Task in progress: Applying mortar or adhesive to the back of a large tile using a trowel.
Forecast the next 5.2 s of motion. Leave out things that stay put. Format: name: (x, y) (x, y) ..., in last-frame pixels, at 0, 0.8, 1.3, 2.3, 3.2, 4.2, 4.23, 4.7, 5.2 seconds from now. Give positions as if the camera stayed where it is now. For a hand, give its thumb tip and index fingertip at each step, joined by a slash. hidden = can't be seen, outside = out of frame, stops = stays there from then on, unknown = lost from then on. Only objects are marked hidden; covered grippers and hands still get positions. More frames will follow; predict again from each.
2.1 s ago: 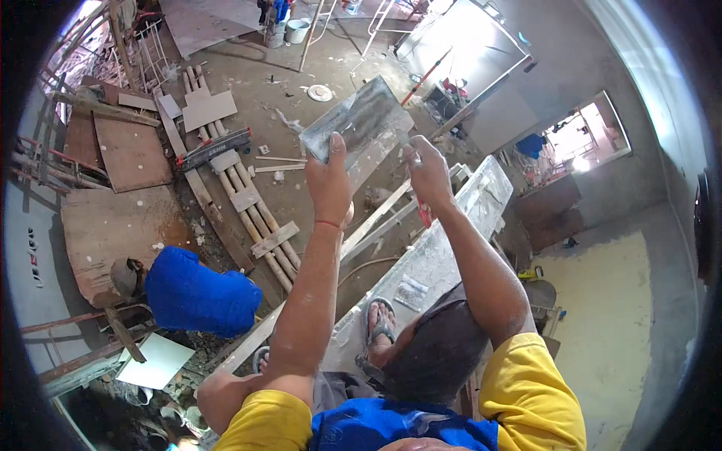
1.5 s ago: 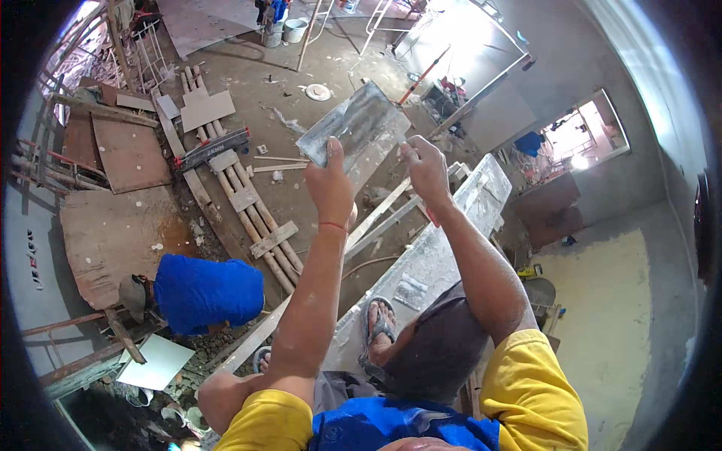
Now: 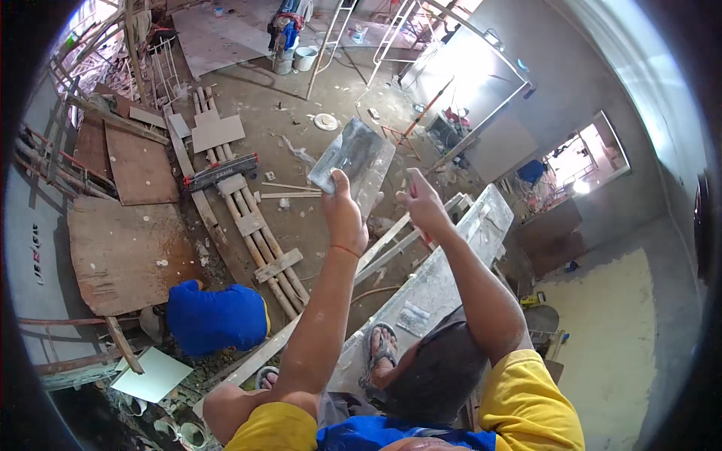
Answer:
red-handled utility knife: (417, 210) (414, 199) (410, 203) (419, 207) (412, 206) (413, 207) (413, 208) (416, 204) (426, 198)
left hand: (338, 164)/(347, 159) (340, 160)/(345, 159) (331, 163)/(332, 160) (337, 162)/(340, 160) (332, 164)/(332, 157) (335, 163)/(335, 159) (334, 164)/(335, 159) (336, 163)/(338, 159) (337, 164)/(340, 162)
right hand: (400, 187)/(405, 182) (405, 189)/(404, 184) (403, 191)/(401, 185) (400, 178)/(402, 185) (397, 181)/(405, 192) (401, 179)/(410, 192) (399, 181)/(408, 194) (401, 181)/(404, 188) (409, 170)/(412, 182)

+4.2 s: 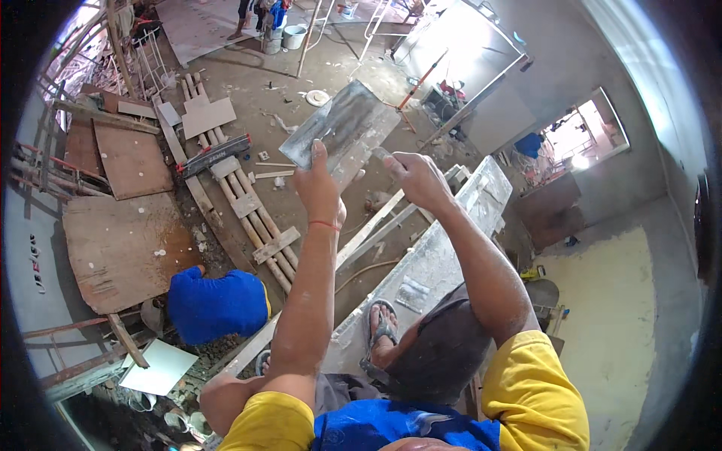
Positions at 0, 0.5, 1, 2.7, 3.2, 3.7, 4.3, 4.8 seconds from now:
red-handled utility knife: (406, 179) (409, 176) (420, 169) (406, 174) (413, 176) stops
left hand: (319, 137)/(321, 132) (321, 136)/(324, 132) (323, 137)/(326, 135) (328, 134)/(332, 134) stops
right hand: (390, 152)/(401, 165) (392, 152)/(396, 159) (400, 140)/(405, 153) (393, 142)/(396, 154) stops

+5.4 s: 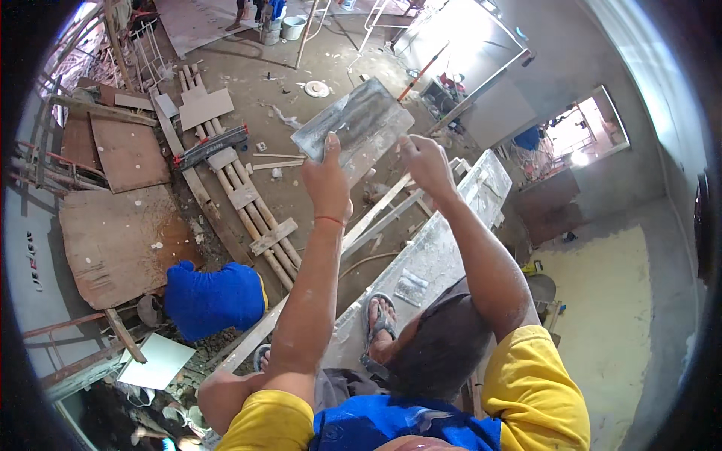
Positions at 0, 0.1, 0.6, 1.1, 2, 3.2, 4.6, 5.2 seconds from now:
red-handled utility knife: (420, 169) (417, 172) (416, 170) (408, 175) (410, 175) (411, 170) (412, 173) (406, 177)
right hand: (398, 137)/(401, 148) (394, 140)/(397, 150) (393, 138)/(396, 147) (386, 144)/(389, 151) (388, 144)/(397, 155) (388, 145)/(393, 151) (390, 148)/(397, 160) (387, 151)/(394, 163)

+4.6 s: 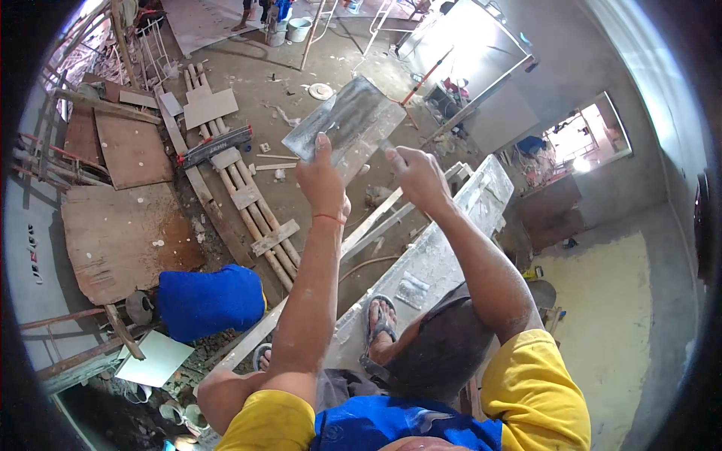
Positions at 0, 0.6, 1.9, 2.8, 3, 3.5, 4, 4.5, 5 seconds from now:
red-handled utility knife: (410, 173) (404, 177) (406, 176) (399, 176) (403, 175) (395, 178) (414, 172) (417, 169) (421, 164)
left hand: (321, 132)/(323, 128) (320, 133)/(322, 130) (323, 131)/(330, 132) (321, 129)/(330, 135) (322, 129)/(329, 134) (318, 130)/(326, 134) (323, 127)/(331, 130) (325, 129)/(330, 130) (335, 125)/(331, 128)
right hand: (387, 148)/(396, 160) (385, 151)/(393, 162) (378, 147)/(387, 159) (376, 150)/(384, 160) (377, 150)/(386, 160) (374, 155)/(386, 166) (397, 137)/(405, 153) (401, 133)/(402, 146) (408, 130)/(414, 144)

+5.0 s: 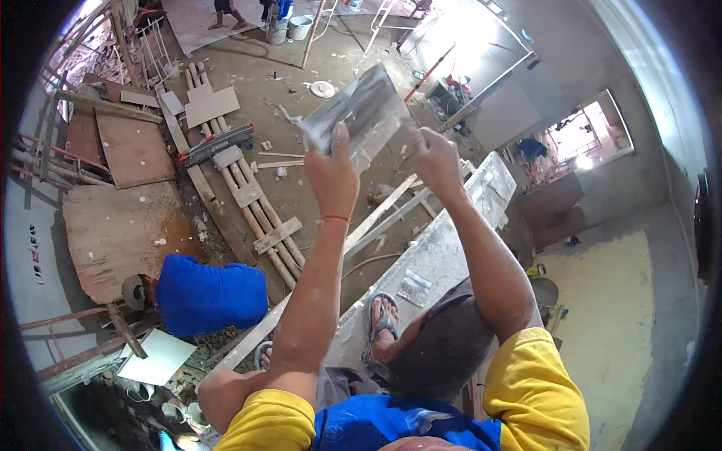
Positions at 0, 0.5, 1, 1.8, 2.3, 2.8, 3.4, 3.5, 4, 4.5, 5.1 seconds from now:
wide rectangular metal scraper: (355, 116) (344, 140) (342, 131) (365, 138) (363, 133) (355, 130) (371, 126) (370, 125) (374, 129) (379, 129) (380, 128)
red-handled utility knife: (426, 160) (388, 185) (384, 175) (415, 172) (414, 165) (388, 172) (397, 173) (394, 174) (403, 174) (419, 165) (424, 163)
left hand: (341, 121)/(336, 124) (331, 139)/(341, 145) (331, 135)/(339, 145) (354, 144)/(354, 152) (350, 138)/(352, 144) (339, 135)/(346, 141) (356, 132)/(351, 134) (353, 131)/(349, 133) (357, 135)/(349, 133) stops
right hand: (413, 126)/(419, 140) (378, 183)/(375, 171) (382, 179)/(378, 167) (414, 164)/(413, 153) (413, 160)/(407, 149) (379, 163)/(387, 164) (384, 157)/(391, 161) (383, 155)/(390, 159) (389, 154)/(395, 159) (400, 149)/(408, 158) (410, 146)/(416, 154)

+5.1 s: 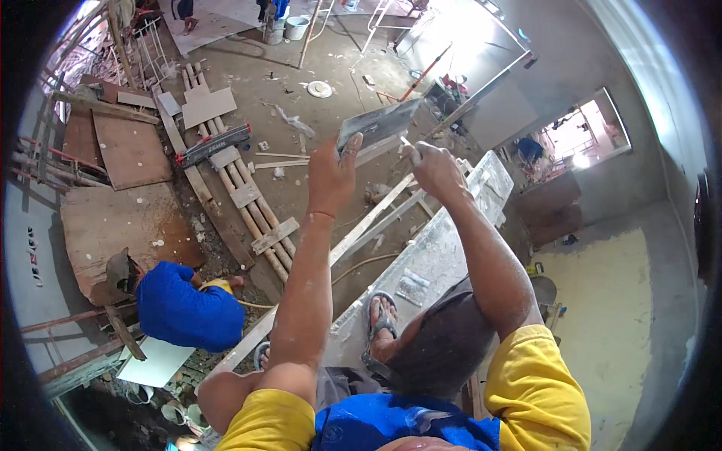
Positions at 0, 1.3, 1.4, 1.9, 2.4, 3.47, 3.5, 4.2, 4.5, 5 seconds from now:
wide rectangular metal scraper: (377, 129) (365, 126) (366, 124) (365, 126) (374, 130) (357, 119) (359, 121) stops
red-handled utility knife: (421, 162) (417, 162) (424, 155) (394, 173) (408, 172) (405, 164) (406, 164) (401, 170) (402, 169) (396, 170)
left hand: (357, 132)/(349, 129) (343, 126)/(338, 126) (343, 125)/(338, 124) (348, 129)/(341, 127) (356, 132)/(347, 128) (338, 124)/(332, 123) (339, 124)/(333, 124) stops
right hand: (407, 145)/(412, 154) (407, 144)/(413, 153) (412, 140)/(417, 148) (386, 153)/(396, 164) (392, 152)/(400, 161) (386, 147)/(396, 158) (388, 147)/(398, 157) (384, 152)/(392, 159) stops

